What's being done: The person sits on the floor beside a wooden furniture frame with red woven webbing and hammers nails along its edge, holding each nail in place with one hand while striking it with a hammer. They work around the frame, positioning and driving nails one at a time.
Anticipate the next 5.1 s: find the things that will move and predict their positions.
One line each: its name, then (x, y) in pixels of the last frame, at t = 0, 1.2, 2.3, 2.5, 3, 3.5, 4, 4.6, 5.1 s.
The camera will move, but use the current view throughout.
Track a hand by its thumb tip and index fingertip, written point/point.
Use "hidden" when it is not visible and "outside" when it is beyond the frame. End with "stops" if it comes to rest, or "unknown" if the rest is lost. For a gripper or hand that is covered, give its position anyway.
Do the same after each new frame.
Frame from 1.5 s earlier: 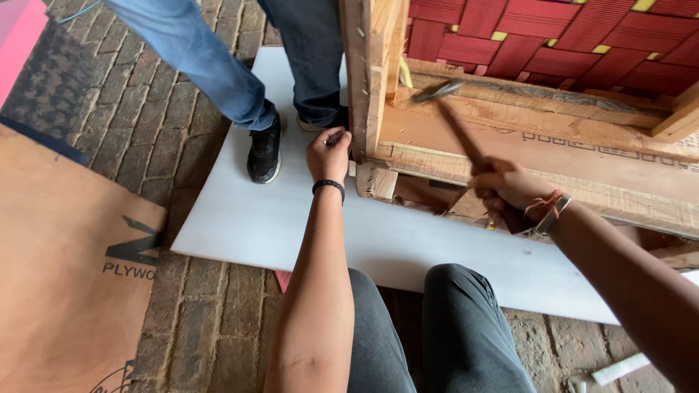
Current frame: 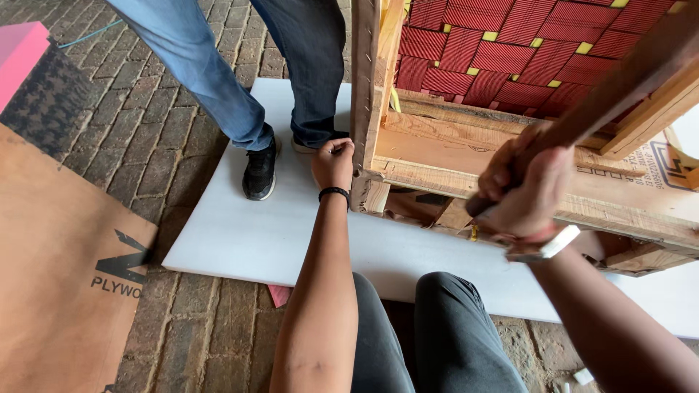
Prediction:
hammer with dark brown handle: (584, 115) (549, 106) (431, 210) (425, 207) (413, 194) (403, 197) (410, 201) (417, 195) (420, 197)
bunch of dark nails: (337, 150) (334, 142) (348, 158) (357, 160) (378, 159) hidden hidden (312, 237) (299, 244)
left hand: (349, 139)/(348, 138) (349, 136)/(347, 143) (362, 154)/(357, 158) (373, 155)/(365, 159) (397, 154)/(387, 158) (341, 150)/(342, 155) (349, 145)/(348, 152) (311, 184)/(308, 192) (317, 180)/(308, 189)
right hand: (508, 160)/(492, 167) (543, 151)/(496, 172) (422, 243)/(416, 240) (413, 241)/(417, 236) (407, 229)/(413, 223) (392, 230)/(397, 227) (398, 228)/(397, 225) (411, 227)/(415, 231) (409, 224)/(415, 234)

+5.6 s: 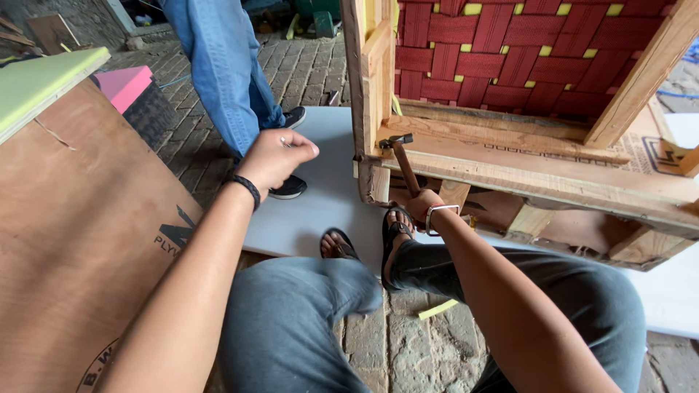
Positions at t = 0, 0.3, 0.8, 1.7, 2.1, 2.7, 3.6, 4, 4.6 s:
hammer with dark brown handle: (410, 177) (409, 178) (408, 185) (409, 195) (412, 200) (405, 203) (612, 291) (618, 288) (639, 254)
bunch of dark nails: (286, 142) (314, 167) (342, 177) hidden hidden hidden (520, 199) (551, 206) (557, 207)
left hand: (315, 149)/(313, 154) (335, 173)/(334, 175) (364, 176)/(360, 180) (417, 174)/(414, 190) (418, 181)/(414, 197) (414, 188)/(410, 202) (543, 199)/(542, 200) (570, 205)/(570, 206) (569, 207)/(572, 208)
right hand: (399, 200)/(404, 203) (400, 206)/(403, 210) (406, 219)/(410, 219) (403, 225)/(410, 226) (404, 229)/(410, 233) (399, 212)/(398, 219) (583, 317)/(588, 314) (619, 315)/(606, 310) (634, 277)/(618, 294)

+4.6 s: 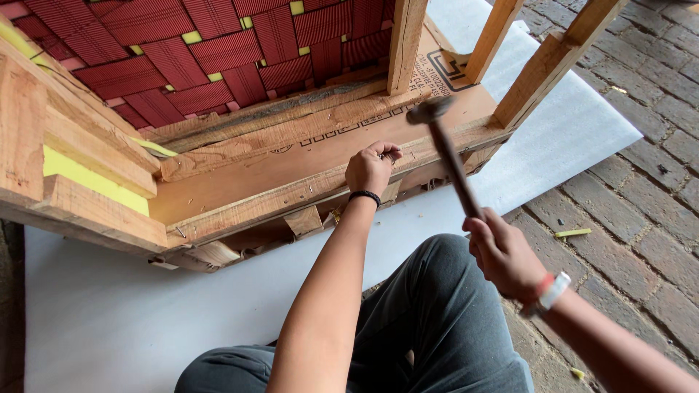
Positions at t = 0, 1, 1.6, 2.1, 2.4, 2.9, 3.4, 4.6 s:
hammer with dark brown handle: (464, 191) (460, 215) (484, 203) (472, 202) (541, 162) (548, 190) (552, 199) (452, 214)
bunch of dark nails: (384, 156) (324, 157) (322, 155) (323, 153) (323, 154) (322, 152) (323, 151) (319, 158)
left hand: (393, 152)/(396, 151) (336, 146)/(334, 149) (337, 147)/(335, 150) (338, 145)/(336, 148) (336, 145)/(335, 149) (335, 144)/(334, 147) (336, 143)/(335, 146) (333, 149)/(333, 152)
right hand: (470, 218)/(466, 233) (465, 208)/(461, 229) (499, 196)/(484, 213) (486, 195)/(476, 213) (495, 196)/(486, 210) (501, 186)/(483, 206) (499, 190)/(491, 211) (473, 202)/(471, 233)

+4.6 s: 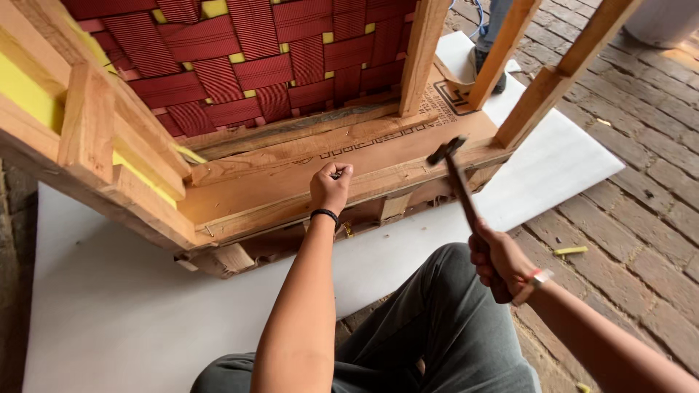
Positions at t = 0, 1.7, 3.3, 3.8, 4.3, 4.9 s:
hammer with dark brown handle: (470, 213) (514, 228) (576, 274) (576, 274) hidden hidden
hammer with light wooden handle: hidden hidden hidden (412, 219) (282, 274) (286, 220)
bunch of dark nails: (336, 174) (329, 183) (327, 183) (273, 256) hidden hidden
left hand: (350, 165)/(349, 169) (343, 174)/(341, 177) (342, 175)/(340, 178) (291, 242)/(293, 243) (128, 147)/(59, 146) (131, 139)/(92, 139)
right hand: (481, 215)/(480, 244) (512, 246)/(513, 271) unknown

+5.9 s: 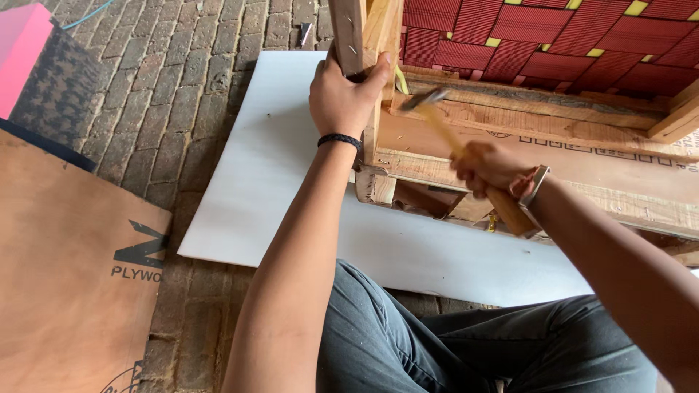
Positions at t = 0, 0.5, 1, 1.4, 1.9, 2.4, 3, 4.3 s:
hammer with light wooden handle: (470, 160) (453, 200) (453, 186) (435, 249) (396, 261) (435, 227) (441, 235) (465, 196)
bunch of dark nails: hidden hidden hidden hidden (297, 191) (303, 196) (340, 246) (360, 255)
left hand: (390, 59)/(355, 44) (390, 60)/(355, 43) (392, 59)/(354, 44) (376, 76)/(352, 61) (319, 180)/(320, 174) (323, 185)/(325, 180) (328, 200)/(328, 200) (357, 214)/(355, 211)
right hand: (453, 164)/(453, 173) (441, 213)/(445, 209) (459, 189)/(463, 182) (427, 265)/(439, 256) (401, 259)/(418, 258) (411, 249)/(423, 250) (431, 247)/(428, 237) (475, 201)/(472, 230)

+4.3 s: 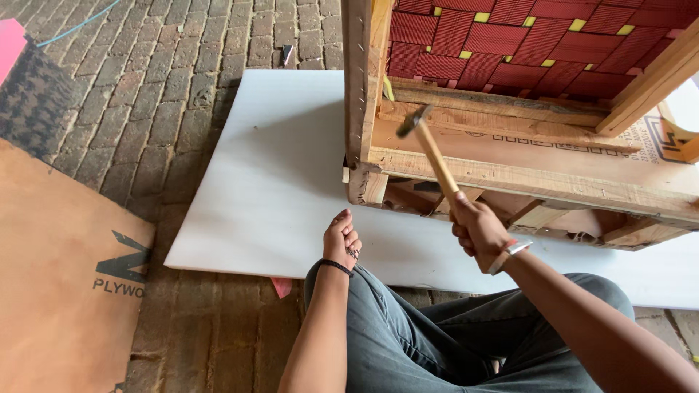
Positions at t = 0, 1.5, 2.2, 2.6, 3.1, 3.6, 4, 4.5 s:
hammer with light wooden handle: (449, 186) (439, 198) (467, 217) (458, 218) (466, 216) (457, 205) (450, 223) (432, 200)
bunch of dark nails: (354, 252) (348, 238) (381, 257) (418, 265) (401, 256) (390, 220) hidden hidden
single steel nail: hidden hidden hidden (424, 265) (425, 252) (404, 216) (366, 169) (368, 165)
left hand: (349, 214)/(347, 211) (337, 219)/(344, 221) (360, 208)/(367, 229) (385, 210)/(395, 235) (378, 210)/(389, 223) (409, 210)/(406, 207) (365, 159)/(361, 156) (366, 158)/(363, 158)
right hand: (458, 189)/(457, 215) (448, 200)/(445, 230) (447, 242)/(450, 253) (430, 262)/(431, 265) (445, 255)/(445, 260) (440, 241)/(444, 250) (456, 252)/(444, 256) (442, 212)/(439, 227)

